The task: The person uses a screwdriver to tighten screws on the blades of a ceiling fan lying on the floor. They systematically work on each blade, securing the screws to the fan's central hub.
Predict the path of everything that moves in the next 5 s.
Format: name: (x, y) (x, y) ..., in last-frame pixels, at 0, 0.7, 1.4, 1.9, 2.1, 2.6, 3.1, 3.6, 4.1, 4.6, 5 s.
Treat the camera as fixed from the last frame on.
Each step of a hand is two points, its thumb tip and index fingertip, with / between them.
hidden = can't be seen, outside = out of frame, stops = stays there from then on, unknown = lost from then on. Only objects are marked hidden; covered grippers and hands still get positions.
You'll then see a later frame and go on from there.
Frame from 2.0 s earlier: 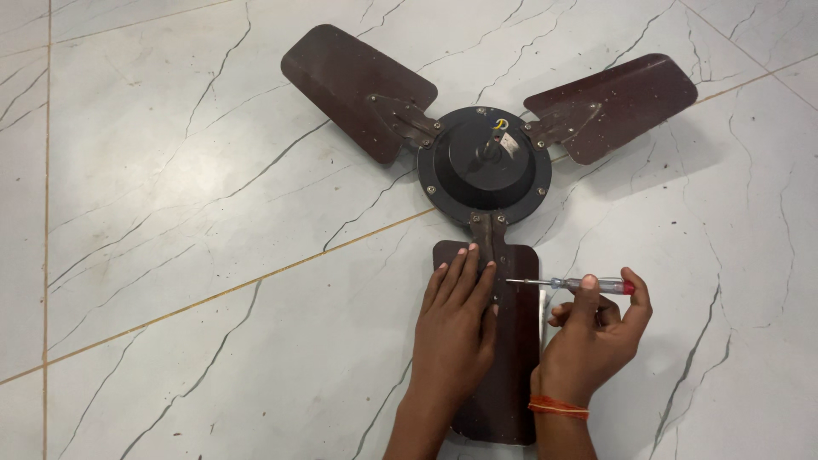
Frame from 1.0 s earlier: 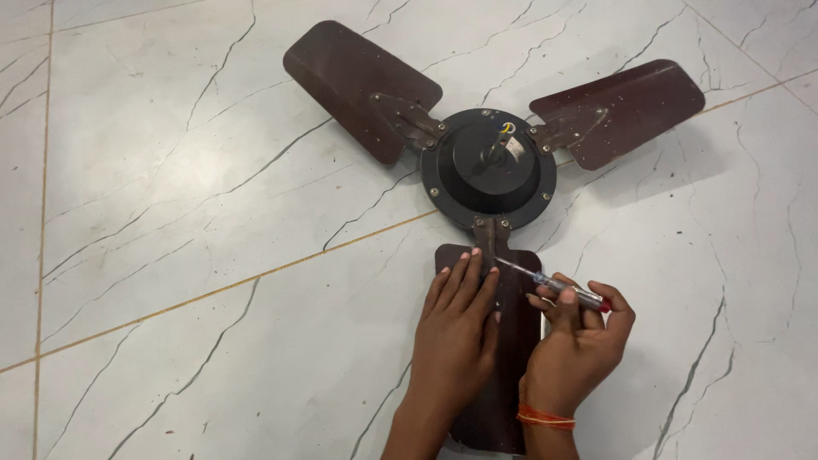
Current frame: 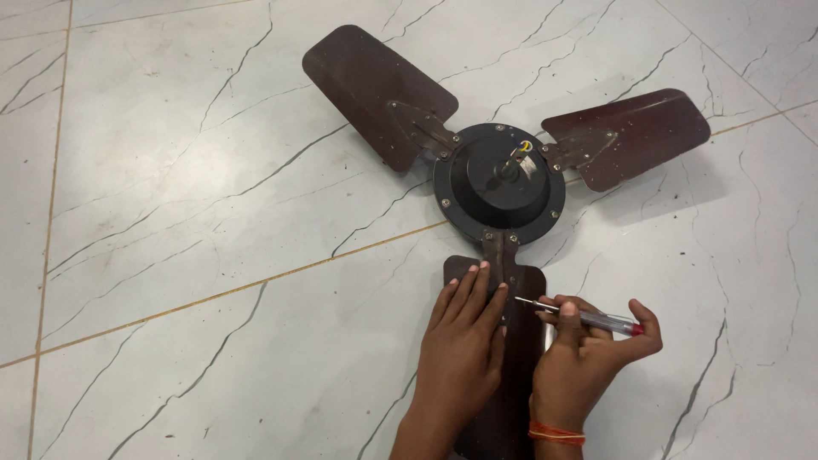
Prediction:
right hand: (564, 298)/(628, 300) (561, 305)/(617, 307) (565, 300)/(617, 296) (562, 301)/(612, 291) (563, 297)/(612, 299) (565, 297)/(613, 294) (562, 305)/(603, 296) (564, 309)/(604, 296) (565, 296)/(610, 297) (561, 298)/(601, 292) (564, 297)/(609, 296)

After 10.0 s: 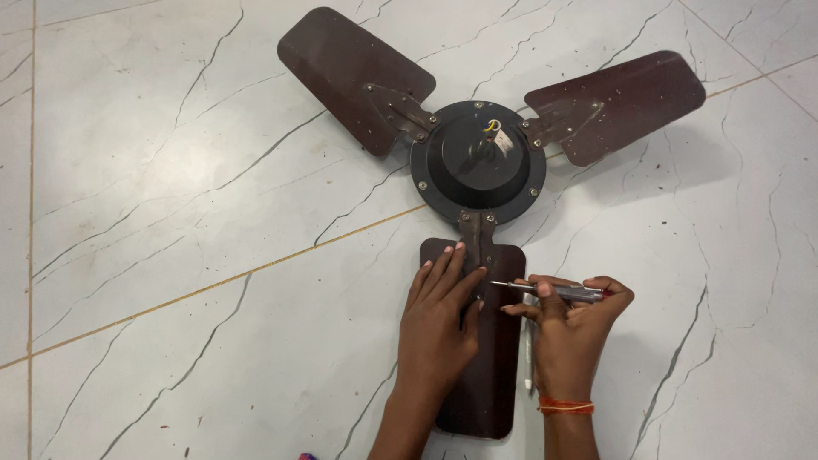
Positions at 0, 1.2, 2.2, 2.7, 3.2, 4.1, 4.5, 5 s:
clear screwdriver with red cap: (557, 290) (532, 300) (564, 293) stops
right hand: (544, 278)/(583, 278) (519, 291)/(552, 281) (553, 279)/(594, 282) stops

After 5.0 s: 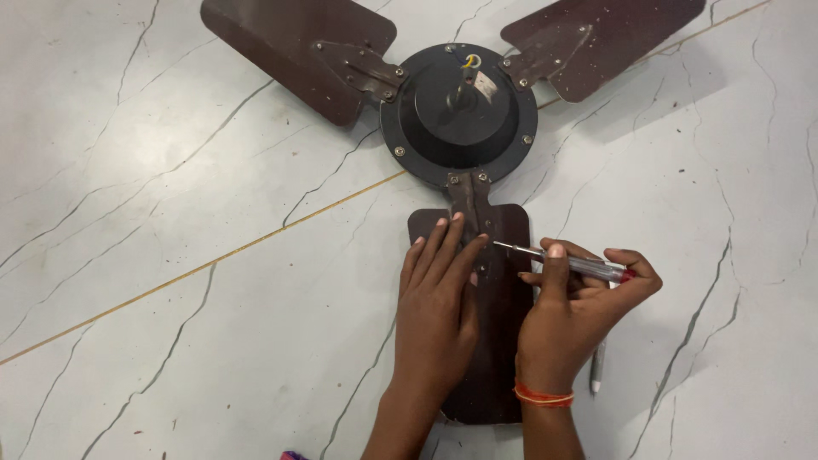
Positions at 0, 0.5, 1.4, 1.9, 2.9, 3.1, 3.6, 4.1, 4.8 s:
clear screwdriver with red cap: (570, 263) (568, 263) (564, 263) (565, 261) (538, 239) (519, 242) (489, 250) (478, 268) (475, 255)
brown three-blade ceiling fan: (459, 115) (453, 117) (454, 116) (453, 117) (446, 109) (448, 107) (448, 103) (442, 106) (438, 102)
left hand: (466, 275)/(481, 233) (464, 275)/(477, 234) (462, 278)/(473, 236) (460, 275)/(463, 223) (454, 273)/(448, 221) (454, 268)/(446, 215) (460, 268)/(449, 219) (460, 269)/(447, 218) (456, 272)/(453, 224)
right hand: (557, 243)/(608, 246) (554, 243)/(606, 247) (549, 241)/(603, 245) (551, 242)/(604, 244) (530, 230)/(546, 229) (510, 236)/(528, 235) (476, 244)/(494, 240) (460, 260)/(480, 258) (465, 246)/(484, 257)

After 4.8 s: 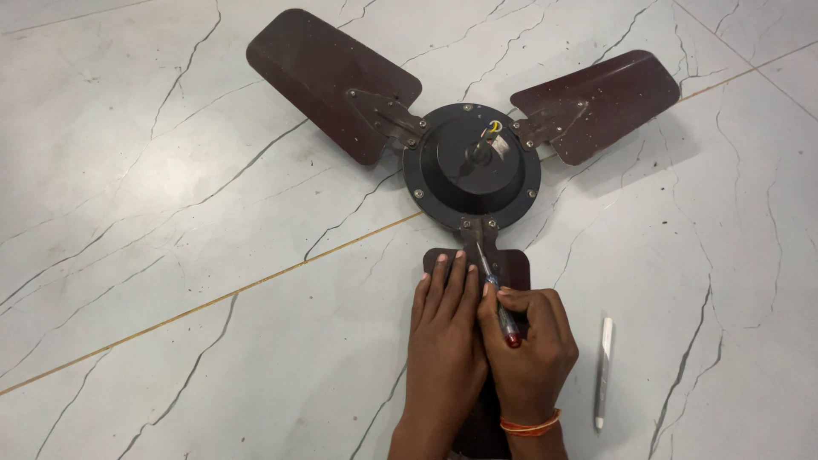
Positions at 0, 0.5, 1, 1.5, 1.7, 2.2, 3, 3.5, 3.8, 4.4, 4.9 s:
clear screwdriver with red cap: (497, 299) (500, 301) (499, 302) (520, 298) (552, 287) (576, 288) (567, 292) (559, 297) (517, 307) (532, 300) (590, 313)
left hand: (477, 314)/(476, 270) (478, 315)/(474, 268) (480, 316)/(473, 268) (476, 312)/(472, 267) (478, 313)/(471, 266) (477, 314)/(471, 265) (477, 312)/(473, 266) (476, 312)/(473, 268) (482, 311)/(476, 271) (481, 314)/(476, 271) (484, 334)/(485, 271)
right hand: (488, 290)/(506, 301) (491, 290)/(506, 304) (489, 293)/(507, 306) (515, 288)/(524, 297) (549, 280)/(559, 285) (584, 285)/(613, 273) (563, 285)/(603, 276) (551, 287)/(584, 294) (498, 298)/(529, 304) (520, 296)/(544, 295) (588, 297)/(604, 305)

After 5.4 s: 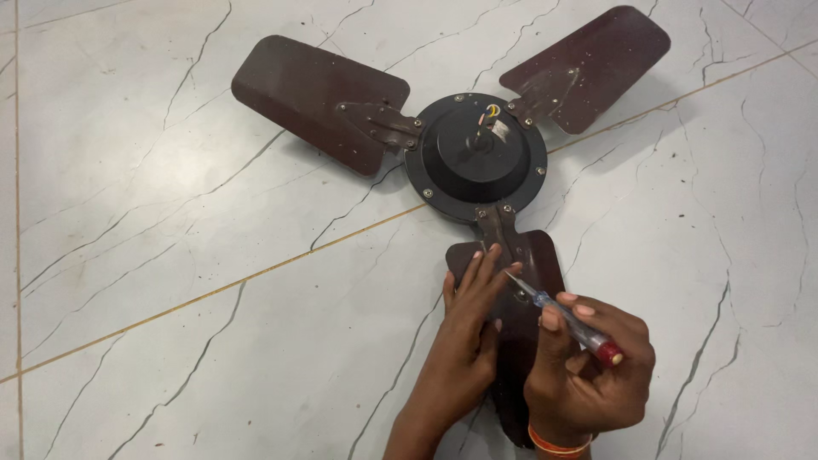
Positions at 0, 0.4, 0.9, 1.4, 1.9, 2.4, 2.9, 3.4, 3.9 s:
clear screwdriver with red cap: (566, 319) (626, 306) (593, 297) (578, 291) (574, 295) (583, 307) (602, 305) (590, 295) (585, 297)
left hand: (499, 327)/(519, 263) (499, 327)/(506, 264) (510, 325)/(492, 264) (513, 328)/(491, 266) (515, 330)/(491, 264) (514, 331)/(489, 265) (498, 335)/(485, 264) (489, 317)/(478, 263) (501, 320)/(478, 261)
right hand: (557, 304)/(588, 305) (641, 286)/(643, 295) (587, 276)/(599, 279) (564, 279)/(582, 278) (569, 279)/(580, 282) (580, 285)/(583, 295) (637, 289)/(618, 294) (605, 282)/(598, 286) (597, 282)/(592, 293)

